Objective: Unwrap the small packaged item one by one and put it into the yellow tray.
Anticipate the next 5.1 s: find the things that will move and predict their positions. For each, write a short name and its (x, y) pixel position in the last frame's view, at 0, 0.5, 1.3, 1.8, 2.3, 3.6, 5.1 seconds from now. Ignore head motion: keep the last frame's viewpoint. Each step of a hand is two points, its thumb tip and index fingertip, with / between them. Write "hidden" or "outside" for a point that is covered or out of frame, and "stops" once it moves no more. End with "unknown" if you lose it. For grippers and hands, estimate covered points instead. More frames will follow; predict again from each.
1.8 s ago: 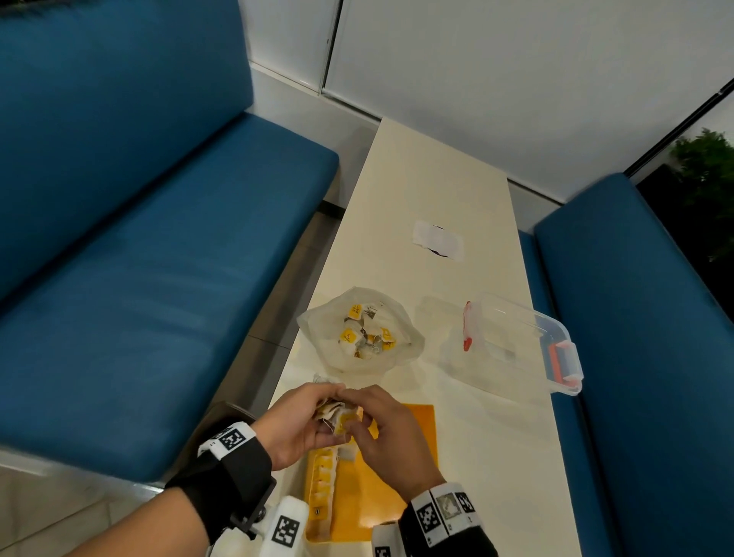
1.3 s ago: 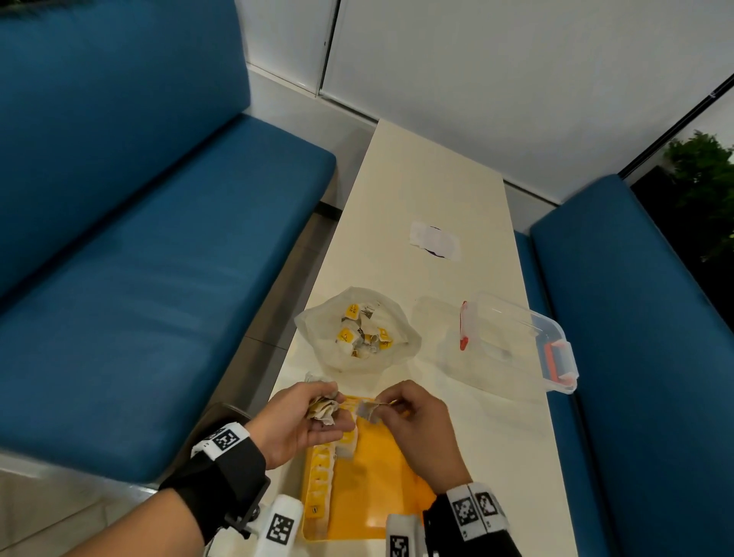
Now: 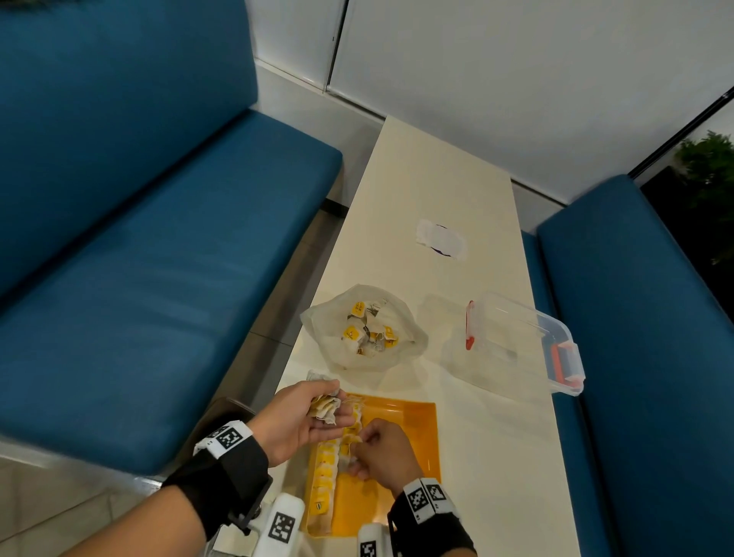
small bunch of tea bags: (326, 407) (326, 411) (333, 401) (331, 393) (328, 390) (329, 394) (327, 381)
tea bag with yellow tag: hidden hidden hidden (355, 411) (374, 424) (347, 453) (349, 448)
left hand: (338, 384)/(348, 399) (339, 384)/(348, 400) (345, 378)/(358, 390) (339, 368)/(351, 385) (335, 368)/(347, 386) (334, 371)/(347, 388) (340, 397)/(349, 385)
right hand: (354, 449)/(361, 443) (356, 440)/(358, 435) (341, 414)/(336, 409) (360, 410)/(358, 403) (384, 423)/(387, 423) (353, 445)/(356, 442) (377, 409)/(379, 406)

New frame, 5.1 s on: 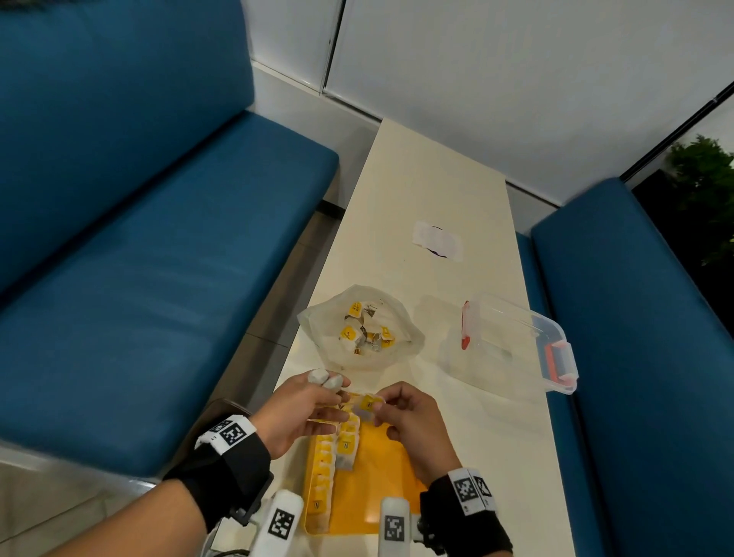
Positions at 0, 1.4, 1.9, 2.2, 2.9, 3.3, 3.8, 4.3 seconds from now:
small bunch of tea bags: (325, 380) (309, 395) (306, 397) (305, 398) (315, 399) (326, 400) hidden hidden
tea bag with yellow tag: (366, 407) (354, 472) (344, 459) stops
tea bag with yellow tag: hidden hidden hidden hidden hidden (350, 426) (340, 404) (359, 407)
tea bag with yellow tag: hidden hidden hidden hidden hidden hidden (323, 401) (305, 392)
left hand: (338, 396)/(347, 384) (328, 416)/(316, 408) (328, 417)/(314, 409) (328, 418)/(315, 409) (324, 370)/(332, 393) (327, 371)/(344, 387) (336, 380)/(355, 397) (320, 375)/(336, 377)
right hand: (375, 408)/(376, 405) (360, 467)/(363, 462) (350, 458)/(353, 451) (350, 454)/(352, 447) (352, 413)/(351, 399) (327, 423)/(329, 403) (338, 411)/(332, 399) (371, 410)/(369, 406)

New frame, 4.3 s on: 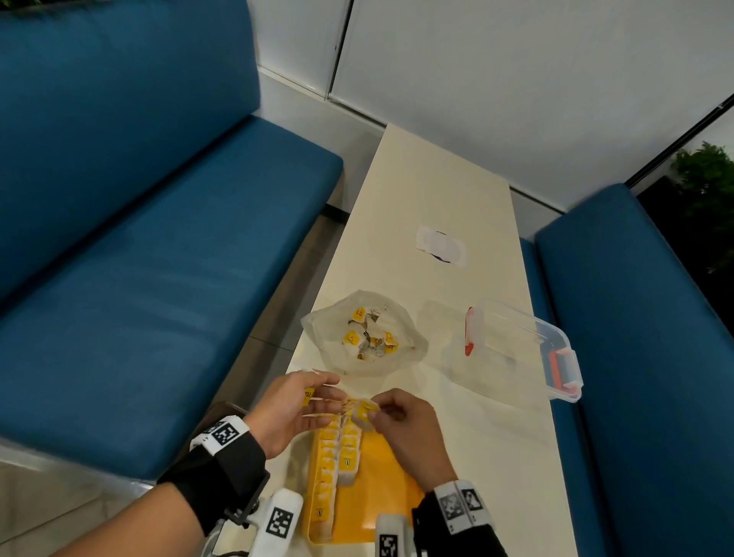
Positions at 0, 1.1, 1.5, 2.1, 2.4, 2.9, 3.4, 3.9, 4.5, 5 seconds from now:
tea bag with yellow tag: (362, 413) (373, 427) (353, 477) (345, 478) stops
tea bag with yellow tag: (309, 397) (315, 395) (312, 404) (308, 409) (308, 410) (306, 415) (331, 411) (353, 407) (382, 459) (376, 426)
left hand: (323, 380)/(339, 382) (344, 402)/(338, 399) (331, 419)/(331, 388) (330, 418)/(332, 392) (330, 418)/(332, 391) (319, 381)/(334, 388) (329, 369)/(358, 373) (334, 372)/(355, 370) (379, 452)/(386, 415) (372, 425)/(368, 425)
right hand: (373, 416)/(372, 412) (376, 426)/(380, 426) (357, 478)/(361, 471) (352, 477)/(356, 466) (354, 475)/(356, 464) (354, 441)/(359, 429) (331, 419)/(331, 424) (366, 409)/(372, 392) (394, 428)/(386, 413) (376, 426)/(377, 425)

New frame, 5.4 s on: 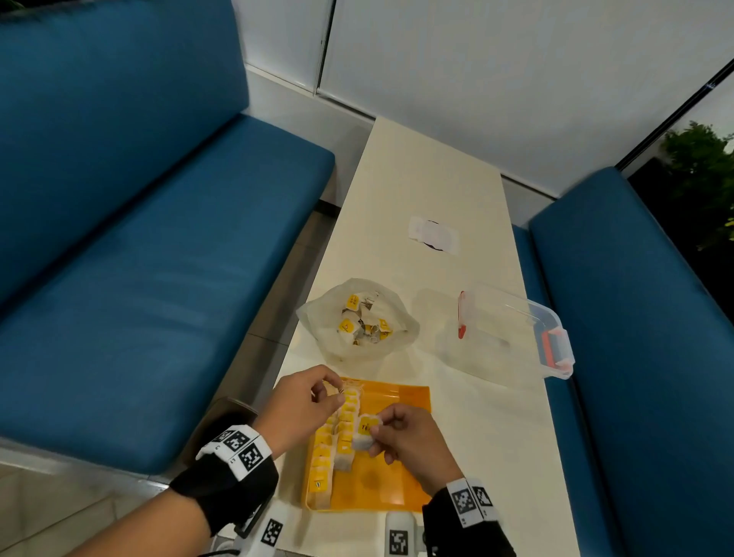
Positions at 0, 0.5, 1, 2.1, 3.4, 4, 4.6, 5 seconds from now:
tea bag with yellow tag: (366, 430) (344, 468) stops
translucent plastic bag: (359, 320) (359, 320) (359, 320) (364, 332) (361, 326) (369, 315) (360, 299) (368, 314)
left hand: (344, 394)/(343, 387) (324, 413)/(322, 370) (326, 412)/(323, 373) (345, 348)/(364, 330) (363, 347)/(356, 347) (365, 322)/(369, 321) (396, 317)/(401, 311) (393, 317)/(402, 312)
right hand: (372, 428)/(376, 430) (348, 468)/(355, 459) (350, 461)/(357, 453) (402, 341)/(398, 340) (400, 348)/(396, 344) (414, 339)/(408, 339) (420, 332)/(416, 329) (424, 342)/(430, 325)

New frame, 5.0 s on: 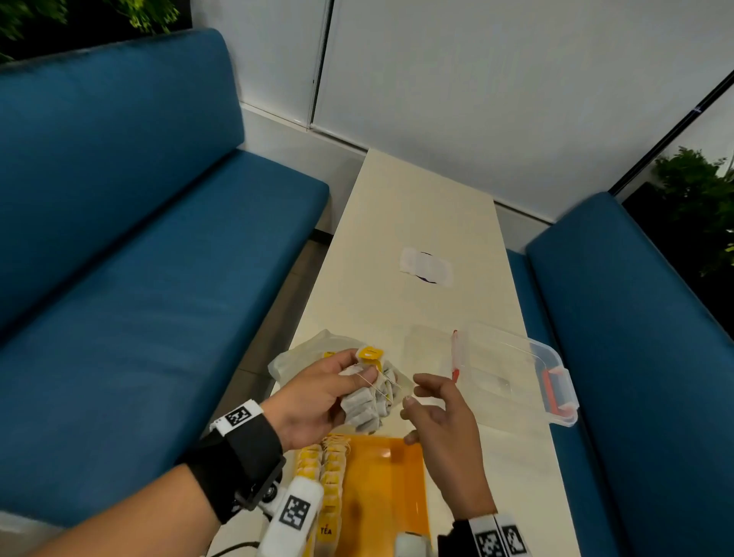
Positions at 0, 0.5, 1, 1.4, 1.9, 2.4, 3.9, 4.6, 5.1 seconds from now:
large bunch of tea bags: (369, 394) (364, 439) (346, 458) (344, 471) (341, 476) (345, 479) (285, 491) stops
tea bag with yellow tag: hidden hidden (384, 464) (382, 472) (381, 467) (382, 468) (366, 522) outside outside
left hand: (374, 371)/(386, 362) (363, 412)/(384, 398) (351, 434)/(361, 425) (353, 447)/(360, 440) (342, 433)/(378, 449) (351, 430)/(376, 448) (293, 445)/(327, 464) (291, 444)/(318, 463) (291, 445)/(315, 466)
right hand: (410, 397)/(416, 378) (371, 465)/(378, 413) (381, 463)/(374, 453) (384, 463)/(381, 460) (383, 460)/(381, 461) (384, 464)/(398, 481) (387, 508)/(381, 503) (339, 551)/(336, 545) (333, 549)/(344, 543)

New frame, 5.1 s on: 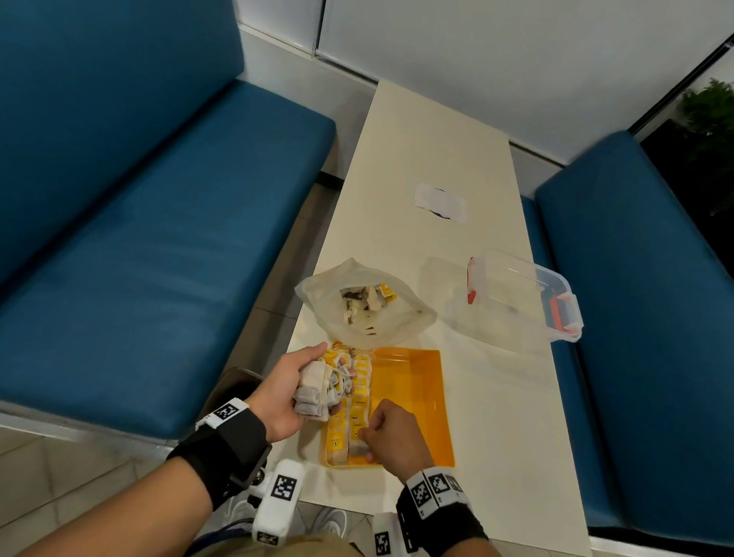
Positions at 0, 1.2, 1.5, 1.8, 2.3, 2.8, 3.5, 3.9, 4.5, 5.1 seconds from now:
large bunch of tea bags: (322, 386) (333, 390) (344, 398) (347, 398) (343, 394) stops
tea bag with yellow tag: hidden hidden (368, 357) (377, 354) (393, 336) (402, 381) (367, 442) (363, 441) stops
left hand: (328, 347)/(348, 367) (344, 349)/(363, 372) (360, 353)/(376, 367) (370, 358)/(375, 372) (360, 353)/(370, 366) (351, 353)/(366, 365) (350, 353)/(367, 365) (355, 355)/(365, 368) stops
right hand: (365, 434)/(374, 428) (378, 377)/(379, 383) (367, 360)/(369, 367) (378, 357)/(381, 358) (400, 335)/(403, 336) (410, 373)/(415, 375) (371, 432)/(372, 432) (377, 430)/(366, 428) (374, 426)/(362, 421) (382, 366)/(387, 383)

